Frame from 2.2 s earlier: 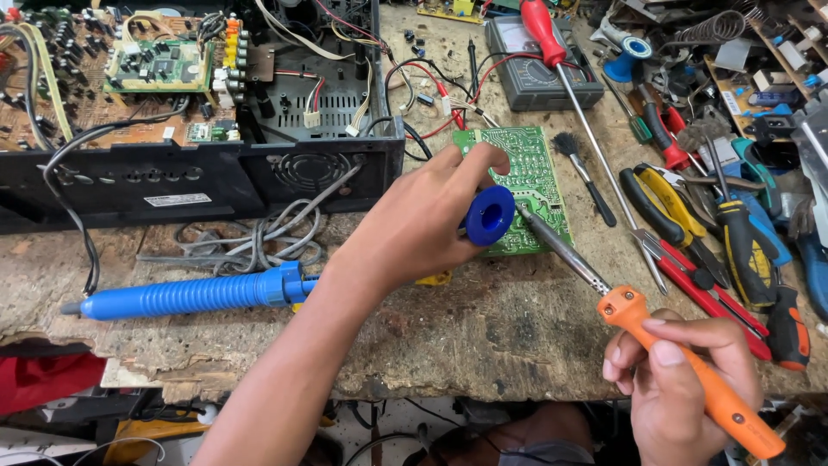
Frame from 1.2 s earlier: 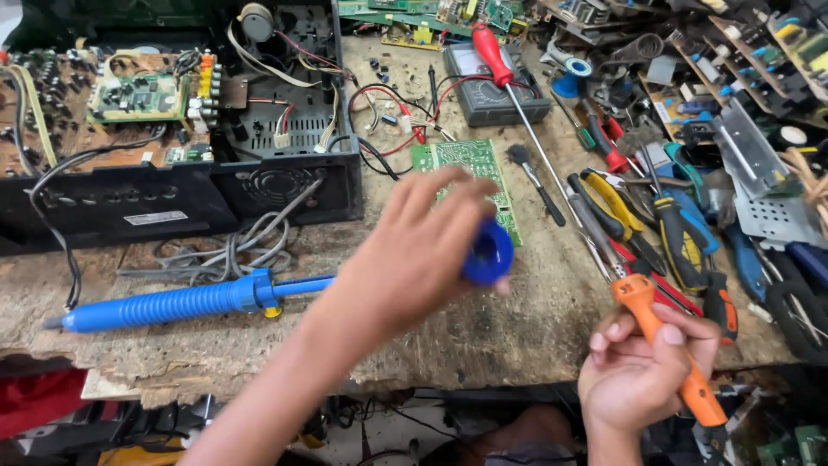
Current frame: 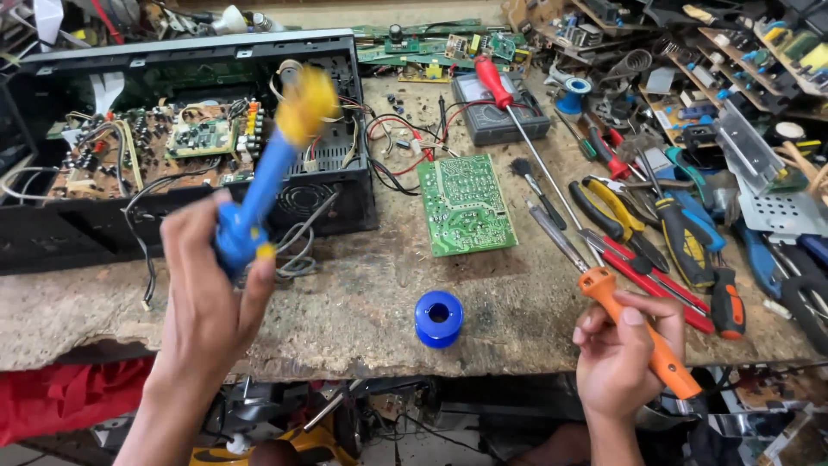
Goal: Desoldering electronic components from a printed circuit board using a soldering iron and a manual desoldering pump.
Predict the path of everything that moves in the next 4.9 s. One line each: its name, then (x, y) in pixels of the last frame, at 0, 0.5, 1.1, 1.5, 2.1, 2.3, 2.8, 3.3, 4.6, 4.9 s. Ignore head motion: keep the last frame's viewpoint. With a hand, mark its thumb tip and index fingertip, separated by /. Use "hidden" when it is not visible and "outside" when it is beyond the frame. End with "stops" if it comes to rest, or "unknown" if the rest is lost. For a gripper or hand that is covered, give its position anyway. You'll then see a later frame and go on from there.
orange-handled soldering iron: (600, 287) (595, 289) (571, 281) (548, 279) (531, 279) (528, 279) (533, 276) (522, 285) (532, 284) (522, 284)
blue desoldering pump: (242, 230) (422, 70) (379, 94) (376, 101) (376, 104) (376, 105) (376, 107) (378, 108) stops
left hand: (272, 267)/(228, 203) (439, 27)/(428, 7) (345, 77)/(394, 84) (338, 79)/(384, 90) (336, 82)/(383, 94) (335, 81)/(382, 96) (333, 86)/(380, 95) (336, 87)/(383, 94) (337, 91)/(376, 95) (336, 91)/(376, 96)
right hand: (628, 312)/(621, 302) (622, 311)/(614, 304) (597, 301)/(597, 296) (566, 294)/(570, 294) (548, 297)/(549, 296) (546, 298)/(544, 297) (550, 297)/(548, 294) (535, 307)/(534, 305) (554, 312)/(548, 295) (536, 307)/(534, 299)

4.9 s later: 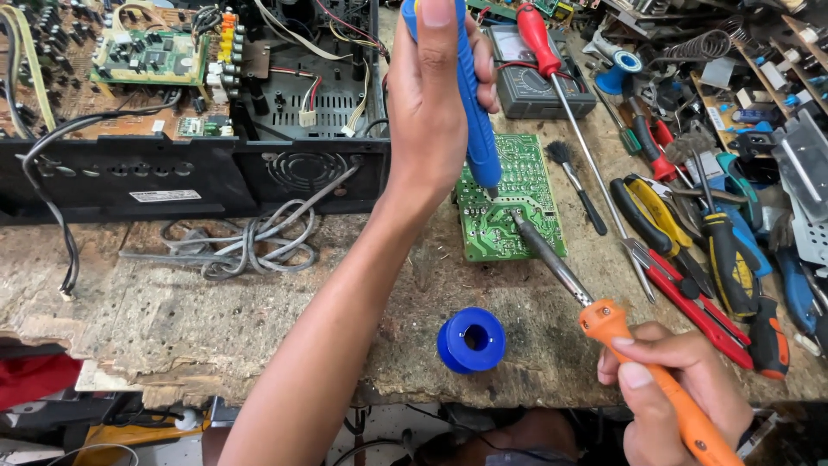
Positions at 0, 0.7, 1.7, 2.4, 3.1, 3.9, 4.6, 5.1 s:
orange-handled soldering iron: (607, 324) (602, 329) (605, 328) (607, 327) (801, 422) outside (700, 446) outside
blue desoldering pump: (464, 67) (468, 64) (482, 72) (466, 81) (496, 4) outside (413, 414) (420, 327)
left hand: (433, 18)/(472, 37) (431, 20)/(479, 35) (460, 26)/(496, 43) (445, 52)/(492, 70) (631, 40)/(560, 2) outside unknown
right hand: (630, 360)/(620, 344) (617, 370)/(607, 353) (623, 371)/(610, 356) (623, 369)/(611, 355) outside outside (711, 462)/(671, 464) outside

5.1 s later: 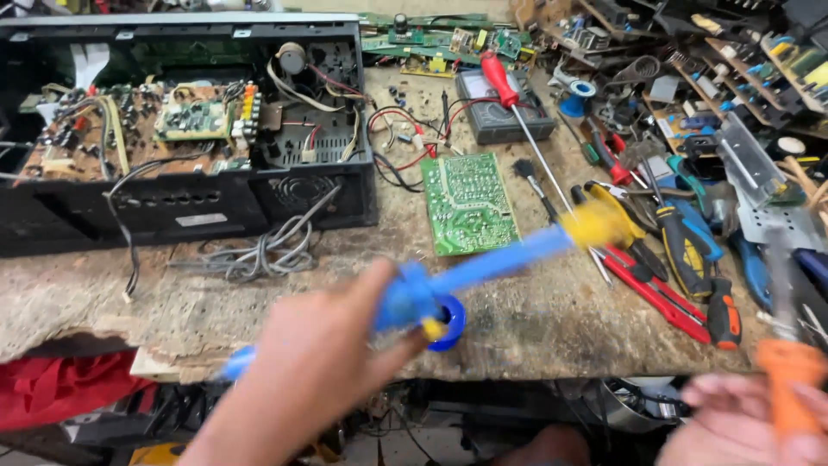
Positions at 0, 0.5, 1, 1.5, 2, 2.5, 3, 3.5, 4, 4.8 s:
orange-handled soldering iron: (790, 365) (642, 301) (646, 302) (627, 300) (583, 290) (549, 290) (538, 284) stops
blue desoldering pump: (388, 306) (240, 288) (233, 283) stops
dark blue solder spool: (445, 324) (445, 324) (440, 318) (420, 162) (417, 189) (424, 197) (431, 202) stops
left hand: (429, 345)/(397, 304) (291, 307)/(254, 266) (452, 343)/(433, 280) (453, 181)/(442, 164) (424, 199)/(420, 181) (425, 216)/(420, 189) (427, 221)/(422, 194) stops
right hand: (773, 403)/(776, 365) (648, 343)/(640, 322) (651, 344)/(645, 324) (649, 333)/(648, 315) (615, 325)/(607, 303) (563, 308)/(561, 317) (555, 311)/(566, 299) (555, 309)/(562, 297) stops

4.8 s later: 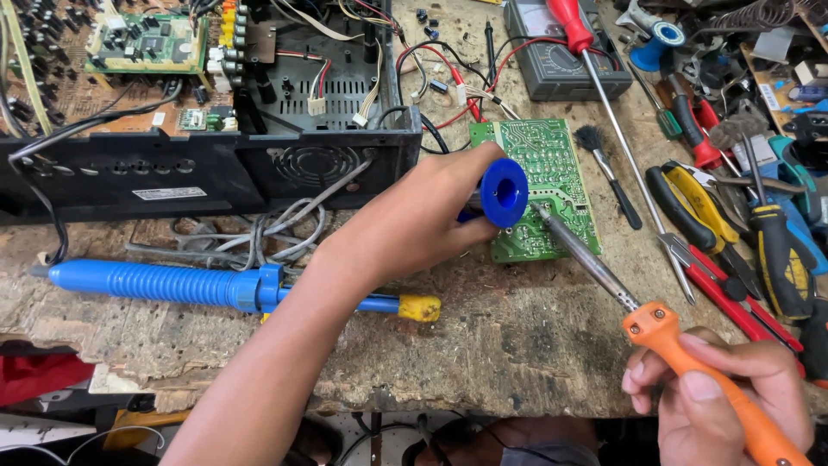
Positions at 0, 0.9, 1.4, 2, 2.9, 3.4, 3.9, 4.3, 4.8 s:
orange-handled soldering iron: (655, 329) (648, 330) (650, 332) (650, 335) (773, 357) (764, 363) (775, 371) (762, 364) (733, 358)
blue desoldering pump: (220, 287) (220, 287) (220, 287) (220, 287) (220, 287) (229, 288) (216, 288) (193, 223) outside
dark blue solder spool: (499, 194) (505, 198) (504, 196) (503, 198) (546, 340) (526, 333) stops
left hand: (502, 230)/(495, 190) (506, 230)/(503, 192) (506, 229)/(502, 191) (507, 230)/(501, 196) (587, 407)/(567, 323) (330, 368)/(317, 317) (263, 385)/(259, 302) (237, 332)/(193, 234) unknown
right hand: (693, 373)/(693, 351) (686, 382)/(687, 353) (686, 376)/(688, 357) (687, 377)/(682, 358) (816, 411)/(814, 385) (804, 417)/(799, 388) (809, 420)/(804, 396) (807, 414)/(792, 385) (781, 405)/(761, 380)

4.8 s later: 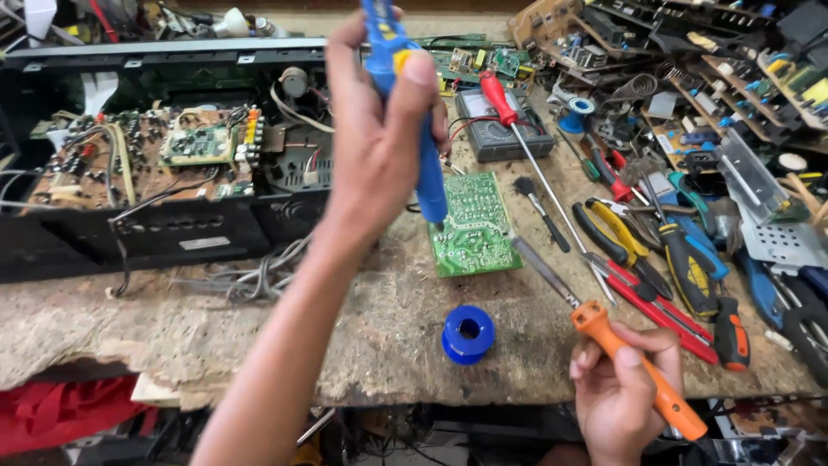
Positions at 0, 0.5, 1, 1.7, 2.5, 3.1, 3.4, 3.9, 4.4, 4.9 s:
orange-handled soldering iron: (594, 322) (572, 315) (543, 304) (541, 310) (544, 315) (550, 305) (547, 306) (545, 313) (537, 312) (530, 310)
blue desoldering pump: (399, 84) (405, 115) (406, 122) (406, 132) (409, 134) (408, 138) (407, 141) (407, 141) (399, 134) (394, 135)
left hand: (416, 59)/(396, 25) (389, 89)/(406, 70) (367, 91)/(402, 93) (362, 98)/(393, 96) (362, 101)/(389, 101) (356, 105)/(385, 107) (355, 107)/(384, 111) (359, 107)/(381, 104) (349, 107)/(377, 110) (337, 113)/(385, 108)
right hand: (623, 350)/(618, 338) (599, 338)/(603, 337) (565, 324)/(568, 322) (561, 338)/(566, 329) (566, 344)/(561, 327) (574, 328)/(576, 319) (572, 330)/(572, 321) (566, 338)/(566, 328) (556, 337)/(555, 328) (545, 334)/(547, 330)

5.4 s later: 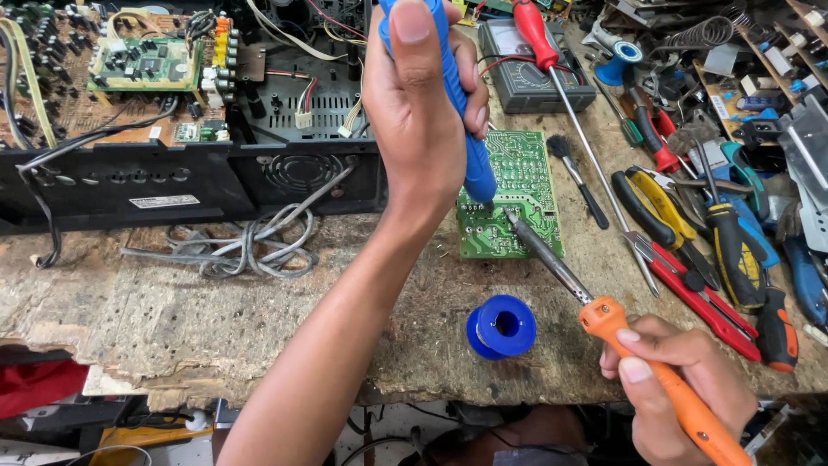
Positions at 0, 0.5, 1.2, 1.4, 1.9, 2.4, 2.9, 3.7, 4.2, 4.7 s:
orange-handled soldering iron: (605, 321) (605, 321) (605, 322) (606, 320) (606, 320) (620, 326) outside (579, 432) (678, 455) outside
blue desoldering pump: (449, 74) (454, 79) (457, 82) (460, 81) (438, 82) (444, 62) (494, 392) hidden hidden (561, 286)
left hand: (402, 20)/(455, 28) (409, 30)/(453, 31) (415, 35)/(456, 39) (418, 37)/(457, 43) (395, 56)/(442, 54) (411, 40)/(453, 33) (488, 376)/(489, 364) unknown
right hand: (630, 357)/(622, 344) (621, 352)/(606, 370) (622, 351)/(609, 368) (623, 351)/(608, 369) (629, 357)/(621, 344) (654, 371)/(648, 350) outside (583, 423)/(578, 422) (672, 448)/(660, 454) outside

